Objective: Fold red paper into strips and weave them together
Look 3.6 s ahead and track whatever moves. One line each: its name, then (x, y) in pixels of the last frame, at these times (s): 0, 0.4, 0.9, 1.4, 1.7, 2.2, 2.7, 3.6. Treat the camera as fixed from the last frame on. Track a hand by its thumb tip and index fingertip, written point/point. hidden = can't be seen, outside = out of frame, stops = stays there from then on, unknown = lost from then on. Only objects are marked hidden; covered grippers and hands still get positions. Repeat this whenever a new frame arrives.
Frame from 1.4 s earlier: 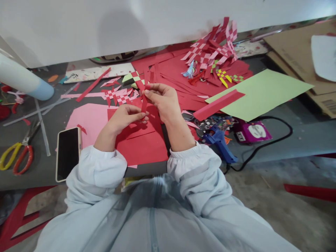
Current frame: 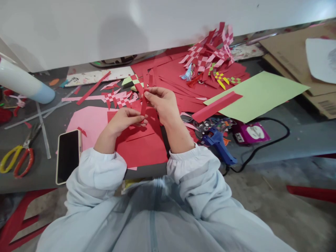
left hand: (149, 118)/(146, 121) (148, 118)/(145, 120) (148, 119)/(146, 120) (149, 119)/(146, 122) (149, 119)/(146, 121) (149, 119)/(146, 122) (146, 115)/(143, 119) (142, 114)/(142, 116)
right hand: (143, 93)/(145, 92) (142, 93)/(145, 93) (143, 93)/(145, 92) (142, 94)/(143, 93) (142, 94)/(143, 93) (142, 94)/(143, 93) (134, 104)/(140, 104) (130, 103)/(144, 110)

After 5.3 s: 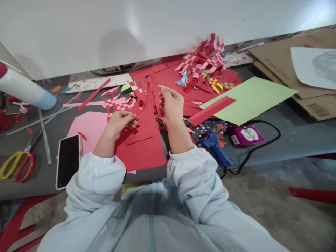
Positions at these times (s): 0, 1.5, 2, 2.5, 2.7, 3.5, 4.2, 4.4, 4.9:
red paper strip: (138, 109) (119, 114) (135, 109) (137, 106) (138, 106) (139, 105) (145, 104) stops
left hand: (137, 117)/(138, 120) (122, 100)/(127, 106) (136, 104)/(140, 118) (142, 112)/(145, 119) (143, 112)/(145, 119) (144, 112)/(146, 120) (146, 116)/(147, 124) (146, 116)/(146, 124) (147, 116)/(144, 126)
right hand: (161, 88)/(153, 87) (135, 126)/(127, 127) (136, 104)/(140, 95) (139, 98)/(144, 104) (138, 98)/(143, 104) (138, 98)/(142, 105) (148, 87)/(150, 98) (148, 87)/(150, 98) (149, 86)/(152, 98)

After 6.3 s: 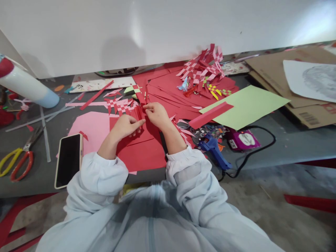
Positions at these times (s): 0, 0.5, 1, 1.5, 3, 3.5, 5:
red paper strip: (143, 109) (154, 86) (144, 95) (151, 92) (144, 104) stops
left hand: (147, 122)/(138, 132) (134, 108)/(135, 110) (145, 114)/(143, 119) (146, 117)/(147, 124) (144, 112)/(139, 117) (145, 114)/(140, 118) (139, 111)/(137, 115)
right hand: (147, 111)/(141, 108) (153, 96)/(150, 92) (146, 98)/(145, 94) (147, 98)/(152, 94) (140, 103)/(144, 108) (140, 104)/(145, 111) (137, 107)/(143, 112)

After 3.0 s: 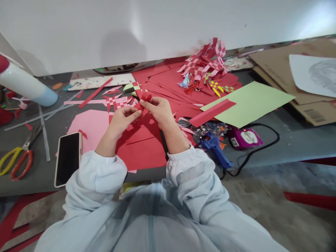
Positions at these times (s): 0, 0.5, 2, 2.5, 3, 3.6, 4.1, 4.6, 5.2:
left hand: (143, 109)/(138, 115) (144, 112)/(139, 116) (139, 108)/(136, 113) (140, 107)/(138, 111) (142, 107)/(137, 116) (145, 114)/(142, 118) (145, 115)/(143, 119) stops

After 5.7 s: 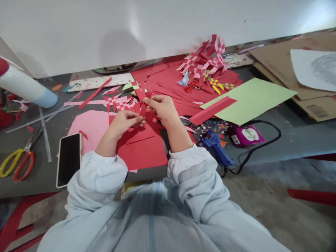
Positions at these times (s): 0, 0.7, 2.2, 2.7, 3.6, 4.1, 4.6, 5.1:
red paper strip: (145, 104) (148, 107) (138, 114) (138, 116) hidden hidden hidden hidden
red paper strip: hidden hidden (144, 99) (144, 103) (154, 96) (138, 109) (142, 108) (144, 108)
left hand: (148, 118)/(144, 121) (146, 121)/(145, 126) (132, 114)/(126, 122) (133, 114)/(129, 123) (143, 121)/(141, 125) (136, 110)/(137, 112) (138, 112)/(137, 113) (142, 113)/(143, 114)
right hand: (143, 98)/(148, 106) (152, 93)/(152, 98) (142, 107)/(144, 106) (145, 99)/(145, 101) (150, 90)/(146, 95) (148, 105)/(134, 95) (151, 105)/(138, 95) (151, 105)/(138, 98)

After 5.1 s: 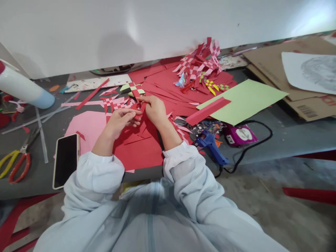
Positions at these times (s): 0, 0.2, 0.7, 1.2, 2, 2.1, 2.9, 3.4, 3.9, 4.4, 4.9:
red paper strip: (141, 109) (142, 106) (135, 103) (137, 101) (137, 101) (137, 100) (139, 103) (141, 105) (144, 106) (141, 112) (135, 115)
left hand: (139, 114)/(140, 115) (141, 116)/(138, 110) (135, 112)/(130, 100) (131, 117)/(133, 112) (140, 111)/(137, 115) (140, 111)/(137, 115) (140, 116)/(137, 118) (140, 118)/(139, 120) (142, 120)/(140, 123) (133, 125)/(135, 124) (106, 110)/(107, 109)
right hand: (148, 106)/(135, 99) (148, 102)/(143, 90) (129, 106)/(135, 112) (132, 103)/(140, 111) (131, 103)/(138, 110) (130, 103)/(138, 110) (134, 100)/(141, 108) (146, 90)/(149, 99) (150, 91)/(152, 98) (142, 98)/(146, 105) (139, 104)/(141, 101)

